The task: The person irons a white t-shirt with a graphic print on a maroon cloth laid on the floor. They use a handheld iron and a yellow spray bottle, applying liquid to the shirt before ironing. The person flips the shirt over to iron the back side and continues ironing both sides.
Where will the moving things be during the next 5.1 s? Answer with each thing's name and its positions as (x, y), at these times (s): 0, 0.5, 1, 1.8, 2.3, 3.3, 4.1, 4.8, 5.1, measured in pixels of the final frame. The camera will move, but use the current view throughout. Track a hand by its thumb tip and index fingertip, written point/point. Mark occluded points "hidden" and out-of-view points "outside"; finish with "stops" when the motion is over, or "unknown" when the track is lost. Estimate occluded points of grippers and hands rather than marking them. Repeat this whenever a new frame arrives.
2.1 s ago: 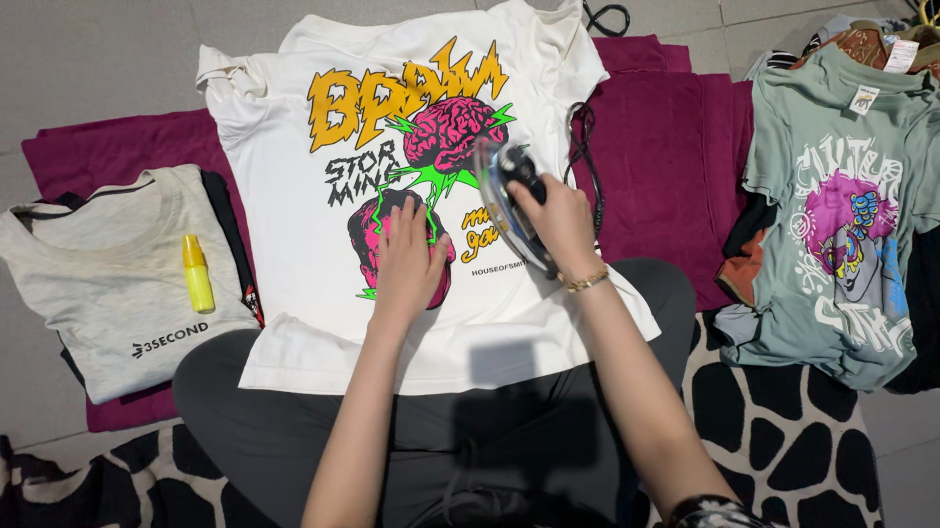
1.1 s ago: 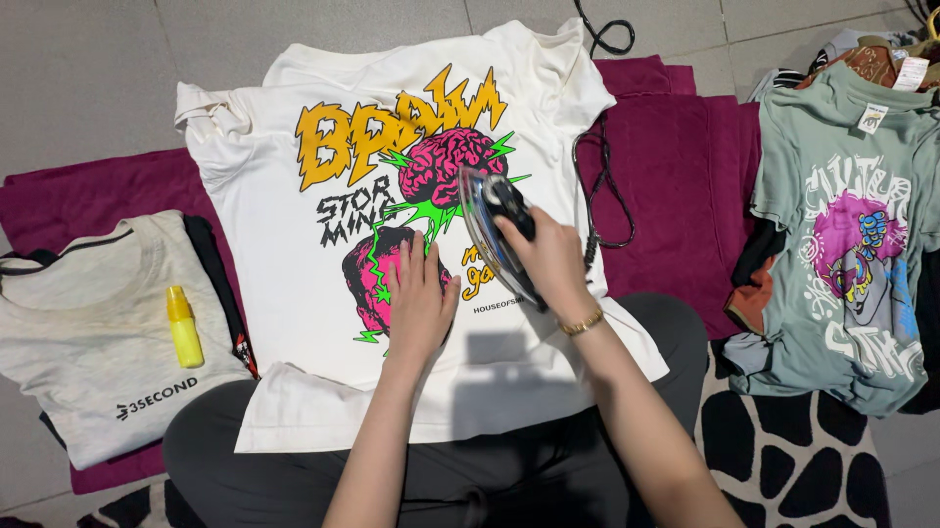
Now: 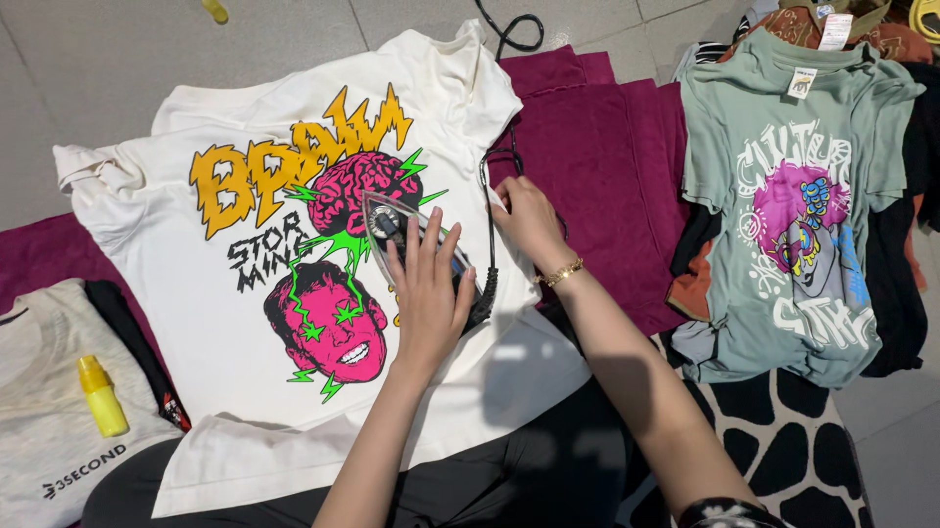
white graphic t-shirt: (331, 271) (335, 268) (313, 263) stops
black and chrome clothes iron: (419, 257) (419, 255) (417, 247) (480, 234) (503, 203) (496, 235) (486, 214) (463, 193) (479, 233)
left hand: (469, 271)/(454, 226) (469, 273)/(451, 229) (398, 280)/(366, 242) (433, 291)/(406, 256) (435, 293)/(407, 257) (435, 296)/(408, 258) stops
right hand: (492, 204)/(504, 195) (510, 191)/(527, 192) (404, 248)/(422, 247) (482, 227)/(501, 225) (503, 192)/(518, 189) (501, 235)/(519, 219) (487, 205)/(509, 196) (462, 183)/(486, 179) (481, 235)/(495, 222)

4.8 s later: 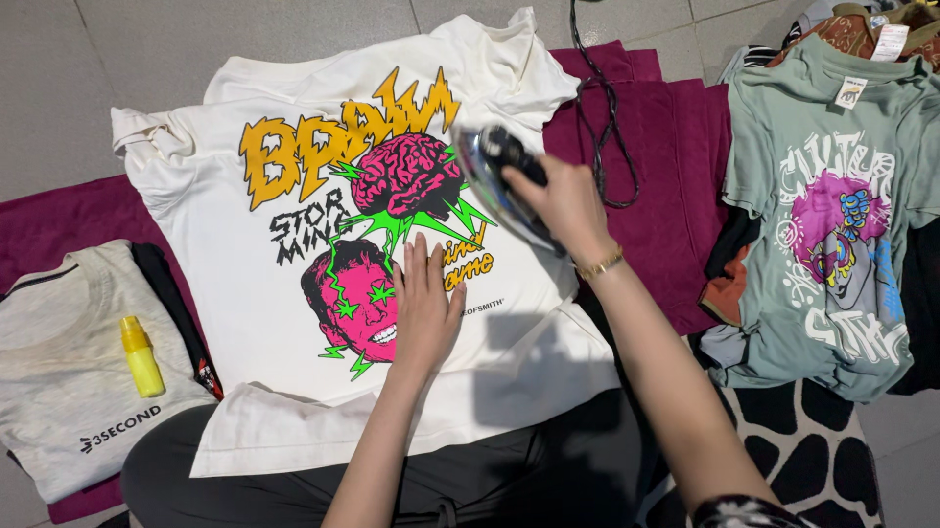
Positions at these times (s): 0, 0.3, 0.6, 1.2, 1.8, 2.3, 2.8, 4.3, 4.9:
black and chrome clothes iron: (507, 185) (521, 226) (534, 224) (494, 250) (477, 290) (458, 247) (470, 221) (572, 209) (612, 125)
left hand: (462, 285)/(436, 247) (463, 286)/(438, 247) (466, 287)/(441, 246) (447, 286)/(416, 246) (419, 282)/(389, 251) (414, 287)/(384, 255) (425, 290)/(397, 258) (484, 277)/(460, 239) (494, 272)/(473, 232)
right hand: (507, 174)/(530, 172) (523, 228)/(536, 215) (539, 223)/(557, 212) (492, 251)/(509, 236) (481, 296)/(495, 273) (460, 228)/(481, 224) (475, 199)/(501, 197) (559, 204)/(580, 204) (608, 134)/(622, 141)

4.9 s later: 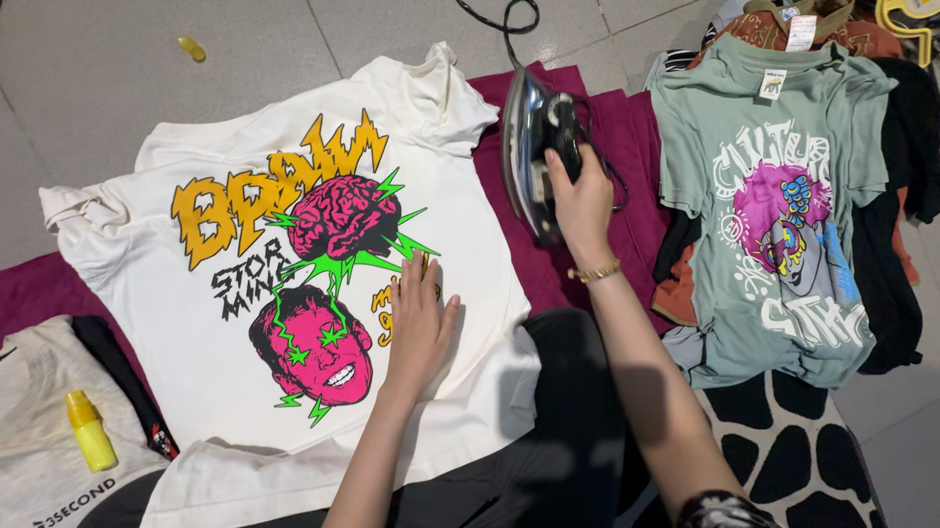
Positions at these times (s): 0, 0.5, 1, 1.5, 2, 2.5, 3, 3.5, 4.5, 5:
white graphic t-shirt: (305, 290) (305, 290) (305, 290) (305, 290) (315, 287) (322, 291) (330, 298) (315, 309) (342, 294) (319, 358)
black and chrome clothes iron: (540, 151) (562, 132) (573, 188) (580, 224) stops
left hand: (456, 299)/(432, 262) (463, 296)/(440, 258) (473, 303)/(449, 262) (462, 312)/(437, 271) (414, 322)/(382, 286) (275, 354)/(209, 351) (279, 361)/(264, 364) (210, 365)/(209, 358) (287, 393)/(279, 388) (186, 510)/(175, 493)
right hand: (549, 153)/(565, 157) (552, 178)/(566, 174) (549, 226)/(558, 227) (464, 271)/(495, 220) (463, 248)/(477, 233) (413, 273)/(425, 265) (455, 280)/(457, 267) (473, 234)/(473, 227) (477, 300)/(489, 270) (525, 301)/(530, 291)

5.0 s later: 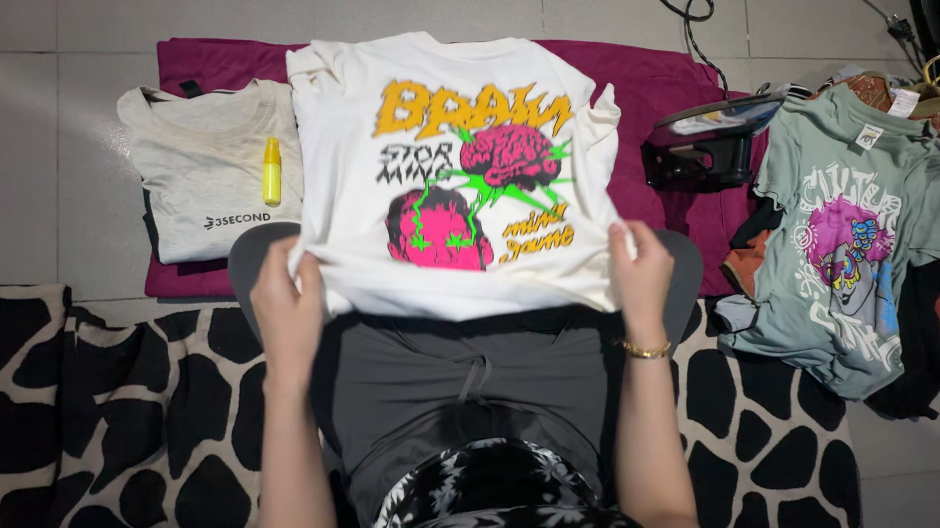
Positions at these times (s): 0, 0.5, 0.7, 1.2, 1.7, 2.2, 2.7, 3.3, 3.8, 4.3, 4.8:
white graphic t-shirt: (455, 176) (480, 181) (483, 201) (475, 204) (469, 230) (464, 238) (463, 226) (485, 219) (461, 213) (472, 220) (448, 212)
left hand: (307, 256)/(301, 243) (363, 264)/(347, 264) (377, 280)/(360, 277) (427, 277)/(410, 277) (489, 215)/(471, 193) (534, 219)/(516, 162) (483, 194)/(465, 149) (346, 189)/(321, 166) (281, 186)/(243, 149) (352, 182)/(321, 140) (312, 227)/(307, 214)
right hand: (613, 228)/(618, 226) (630, 233)/(637, 236) (619, 255)/(637, 253) (552, 264)/(565, 258) (588, 158)/(596, 145) (606, 141)/(616, 140) (529, 154)/(536, 153) (366, 153)/(360, 119) (353, 132)/(353, 121) (408, 116)/(406, 94) (369, 246)/(377, 246)

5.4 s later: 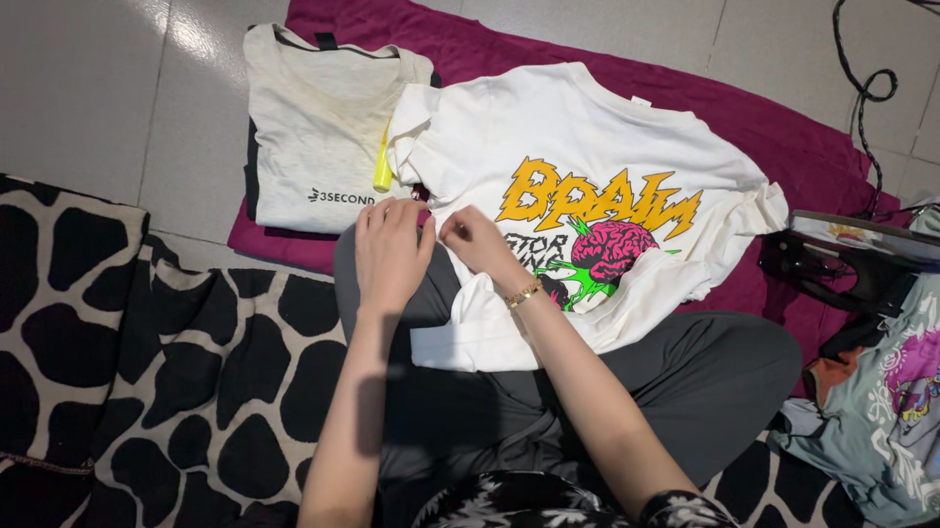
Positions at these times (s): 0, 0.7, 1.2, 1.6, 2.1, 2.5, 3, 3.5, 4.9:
left hand: (431, 222)/(422, 207) (480, 236)/(469, 207) (650, 294)/(653, 265) (677, 267)/(668, 256) (744, 180)/(769, 153) (758, 168)/(770, 149) (696, 143)/(704, 127) (694, 129)/(701, 94) (453, 199)/(445, 170)
right hand: (447, 234)/(451, 233) (556, 231)/(559, 224) (662, 279)/(667, 282) (721, 248)/(746, 248) (725, 250)/(733, 253) (745, 261)/(758, 262) (736, 207)/(748, 194) (739, 172)/(747, 169) (490, 221)/(491, 215)

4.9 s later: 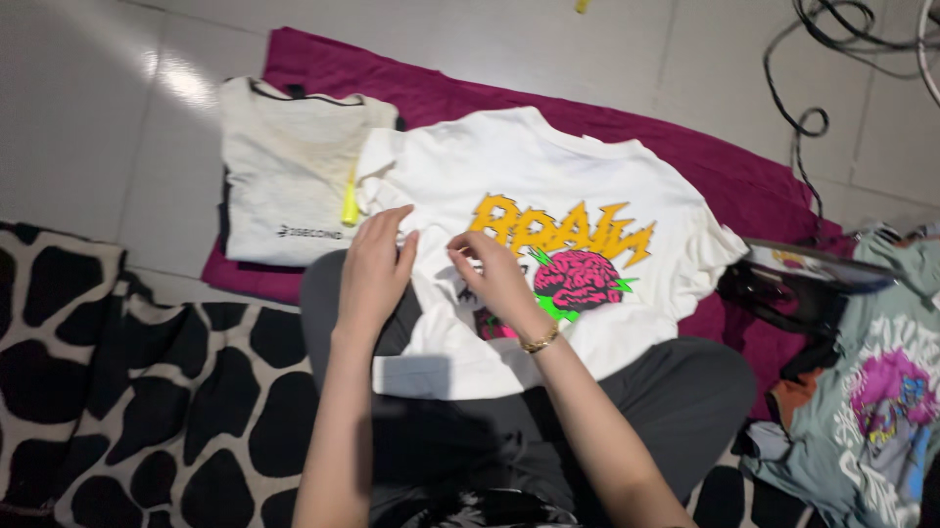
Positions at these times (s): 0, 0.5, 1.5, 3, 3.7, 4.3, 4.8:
yellow spray bottle: (351, 198) (352, 205) (444, 231) hidden hidden (671, 288) (600, 282)
left hand: (415, 235)/(408, 210) (330, 235)/(326, 209) (374, 231)/(358, 197) (445, 256)/(438, 217) (554, 271)/(556, 232) (606, 283)/(612, 247) (600, 296)/(605, 257)
right hand: (451, 254)/(453, 249) (346, 214)/(354, 211) (432, 229)/(436, 218) (506, 231)/(505, 265) (610, 251)/(596, 282) (689, 263)/(661, 292) (604, 275)/(594, 264)

